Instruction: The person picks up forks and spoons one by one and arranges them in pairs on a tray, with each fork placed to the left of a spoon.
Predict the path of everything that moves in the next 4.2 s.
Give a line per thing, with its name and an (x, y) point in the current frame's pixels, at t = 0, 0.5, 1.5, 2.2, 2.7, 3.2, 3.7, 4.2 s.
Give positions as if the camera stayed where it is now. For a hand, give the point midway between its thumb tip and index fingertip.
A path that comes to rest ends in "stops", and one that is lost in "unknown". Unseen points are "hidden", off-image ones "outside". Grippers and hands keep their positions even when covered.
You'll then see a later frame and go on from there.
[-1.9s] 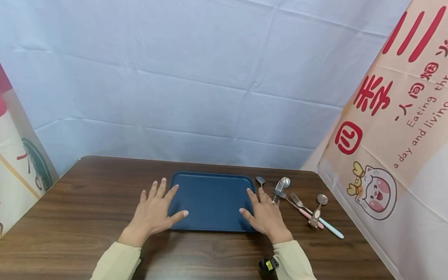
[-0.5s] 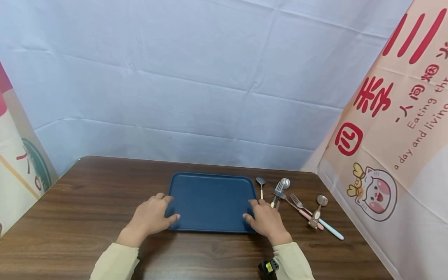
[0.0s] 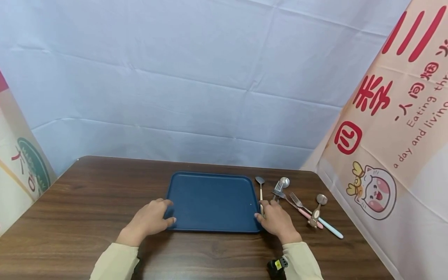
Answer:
left hand: (179, 212) (176, 209) (169, 215) stops
right hand: (263, 208) (269, 208) (269, 213) (274, 212) (276, 213) (277, 213) (277, 211) (273, 205)

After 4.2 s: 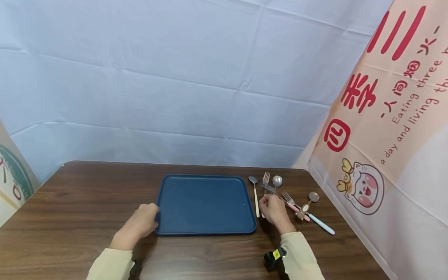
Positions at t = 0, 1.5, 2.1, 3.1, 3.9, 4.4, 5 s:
fork with pale yellow handle: (265, 194) (241, 194) (226, 195) (201, 197) (187, 200) (178, 203) (173, 202)
right hand: (267, 204) (243, 203) (228, 206) (203, 209) (188, 212) (179, 217) (172, 214)

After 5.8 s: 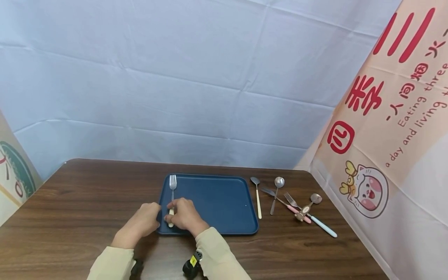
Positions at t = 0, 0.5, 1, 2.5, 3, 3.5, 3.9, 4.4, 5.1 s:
right hand: (171, 212) (169, 212) (170, 211) (180, 215) (195, 212) (211, 209) (220, 207) (230, 206) (242, 202)

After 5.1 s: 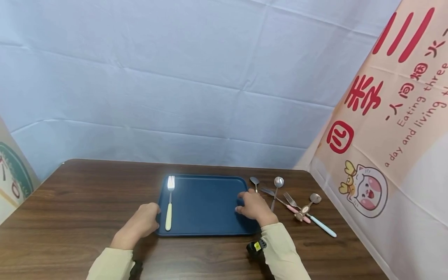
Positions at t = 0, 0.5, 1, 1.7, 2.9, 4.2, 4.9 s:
spoon with pale yellow handle: (257, 198) (257, 198) (258, 198) (262, 201) (263, 201) (266, 196) (267, 195)
right hand: (242, 202) (255, 200) (259, 204) (266, 208) (267, 208) (271, 200) (272, 198)

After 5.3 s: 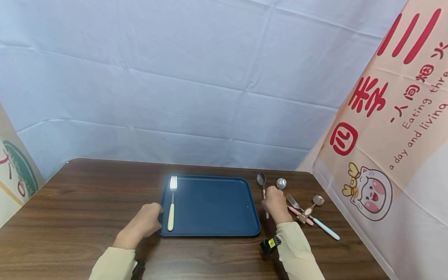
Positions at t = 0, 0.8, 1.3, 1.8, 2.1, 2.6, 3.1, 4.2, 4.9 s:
spoon with pale yellow handle: (265, 195) (250, 196) (237, 196) (227, 196) (220, 197) (211, 200) (201, 201) (191, 203) (187, 203)
right hand: (271, 200) (260, 200) (242, 199) (233, 199) (226, 200) (218, 203) (207, 205) (196, 208) (191, 208)

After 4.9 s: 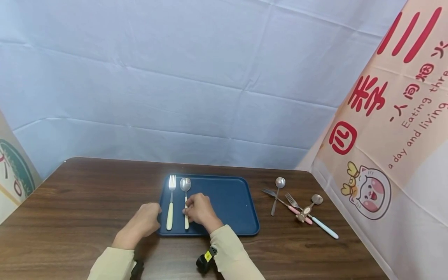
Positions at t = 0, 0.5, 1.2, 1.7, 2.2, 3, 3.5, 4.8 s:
right hand: (189, 207) (189, 207) (188, 208) (189, 207) (189, 205) (193, 208) (201, 209) (233, 206)

